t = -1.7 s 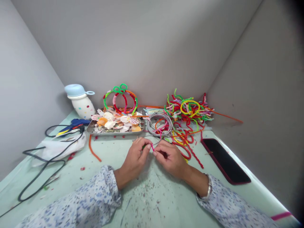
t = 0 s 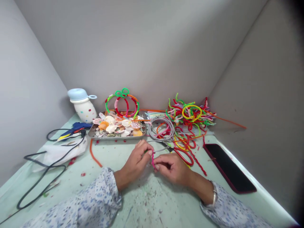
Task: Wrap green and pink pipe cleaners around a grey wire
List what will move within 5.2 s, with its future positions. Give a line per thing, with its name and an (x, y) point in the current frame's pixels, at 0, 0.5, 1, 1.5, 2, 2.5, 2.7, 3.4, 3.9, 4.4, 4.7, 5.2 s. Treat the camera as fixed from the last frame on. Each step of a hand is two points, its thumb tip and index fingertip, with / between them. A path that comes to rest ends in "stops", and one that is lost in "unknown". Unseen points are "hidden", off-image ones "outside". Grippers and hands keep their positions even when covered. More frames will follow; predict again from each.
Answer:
pink pipe cleaner: (153, 163) (156, 161) (158, 165) (163, 168) (171, 167) (178, 159) (178, 158) (177, 156) (177, 154) (174, 149) stops
left hand: (152, 150)/(154, 155) (150, 149)/(154, 151) (153, 151)/(156, 152) (154, 152)/(157, 153) (155, 153)/(157, 155) (155, 156)/(156, 155) stops
right hand: (158, 165)/(153, 168) (163, 154)/(159, 154) (161, 156)/(155, 156) (161, 155)/(157, 155) (161, 154)/(157, 154) (158, 153)/(157, 154) (158, 153)/(157, 155) (158, 152)/(156, 155) (157, 152)/(157, 156) (159, 150)/(158, 154) stops

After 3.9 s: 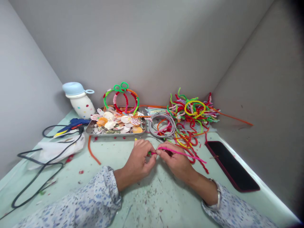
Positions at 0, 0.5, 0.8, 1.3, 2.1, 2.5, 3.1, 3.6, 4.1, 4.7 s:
pink pipe cleaner: (179, 153) (176, 147) (176, 146) (176, 145) (170, 139) (169, 140) (163, 139) (161, 140) (159, 143) (159, 148)
grey wire with green and yellow wrapping: (154, 153) (154, 152) (155, 152) (155, 152) (153, 147) (153, 149) stops
left hand: (155, 155)/(156, 157) (156, 154)/(157, 153) (157, 154)/(158, 153) (156, 154)/(158, 153) (154, 149)/(156, 149) stops
right hand: (158, 150)/(157, 154) (160, 148)/(158, 152) (160, 148)/(158, 153) (159, 148)/(157, 151) (161, 151)/(157, 148) (162, 150)/(157, 149) (161, 149)/(156, 148) (162, 150)/(156, 148) (160, 150)/(157, 148) (161, 150)/(158, 151)

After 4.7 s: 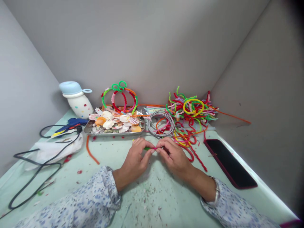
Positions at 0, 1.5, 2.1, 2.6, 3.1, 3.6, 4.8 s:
pink pipe cleaner: (157, 146) (157, 148) (160, 144) (161, 142) (154, 150) (154, 153) (158, 158)
left hand: (153, 149)/(155, 150) (154, 150)/(155, 152) (154, 150)/(159, 147) (149, 145)/(153, 145) (150, 146)/(153, 145) (148, 144)/(151, 144) (150, 147)/(152, 150)
right hand: (159, 149)/(156, 150) (157, 149)/(159, 149) (157, 148)/(161, 148) (160, 151)/(155, 148) (154, 155)/(154, 154) (160, 153)/(158, 157) (164, 144)/(162, 142)

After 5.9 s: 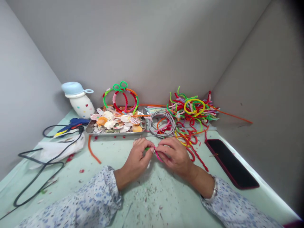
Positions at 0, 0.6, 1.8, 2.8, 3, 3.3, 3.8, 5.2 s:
pink pipe cleaner: (159, 157) (161, 159) (171, 168) (177, 160) (178, 158) (178, 158) (179, 155) (179, 153)
left hand: (153, 148)/(155, 152) (154, 150)/(156, 153) (156, 153)/(157, 153) stops

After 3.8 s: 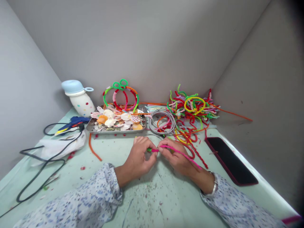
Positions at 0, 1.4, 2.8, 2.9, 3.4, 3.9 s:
pink pipe cleaner: (179, 152) (179, 150) (183, 133) (182, 139) (176, 143) (177, 141)
grey wire with green and yellow wrapping: (154, 150) (154, 150) (164, 139) (160, 145) (156, 149) (157, 149)
left hand: (156, 152)/(156, 153) (156, 152)/(158, 152) (152, 148)/(154, 144) (153, 150)/(157, 141) (158, 151)/(158, 150) (159, 152)/(161, 151)
right hand: (160, 147)/(159, 150) (160, 146)/(159, 149) (172, 135)/(168, 138) (166, 140)/(164, 145) (163, 145)/(162, 148) (163, 144)/(160, 147)

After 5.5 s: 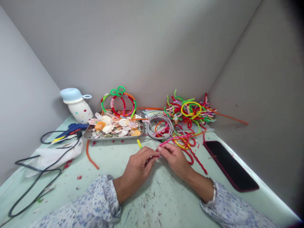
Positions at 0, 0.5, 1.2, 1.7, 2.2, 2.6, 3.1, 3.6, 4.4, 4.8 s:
pink pipe cleaner: (170, 140) (159, 146) (157, 149) (157, 145) (153, 153) (152, 154) (152, 153) (152, 157) (154, 158) (155, 160)
grey wire with green and yellow wrapping: (155, 156) (154, 155) (152, 154) (147, 149) (148, 148) (148, 149) (149, 149) (149, 150) (151, 152) (152, 153)
left hand: (156, 159)/(161, 156) (154, 156)/(157, 155) (152, 153)/(155, 154) (149, 149)/(149, 150) (149, 150)/(150, 148) (149, 150)/(150, 152) (149, 151)/(151, 152) (149, 151)/(151, 154) (151, 153)/(152, 156) (151, 152)/(153, 157)
right hand: (159, 147)/(159, 154) (160, 145)/(160, 154) (161, 148)/(161, 151) (156, 156)/(151, 151) (154, 156)/(152, 154) (156, 156)/(155, 157) (156, 156)/(153, 156) (156, 159)/(155, 165) (159, 154)/(155, 151) (159, 153)/(155, 152)

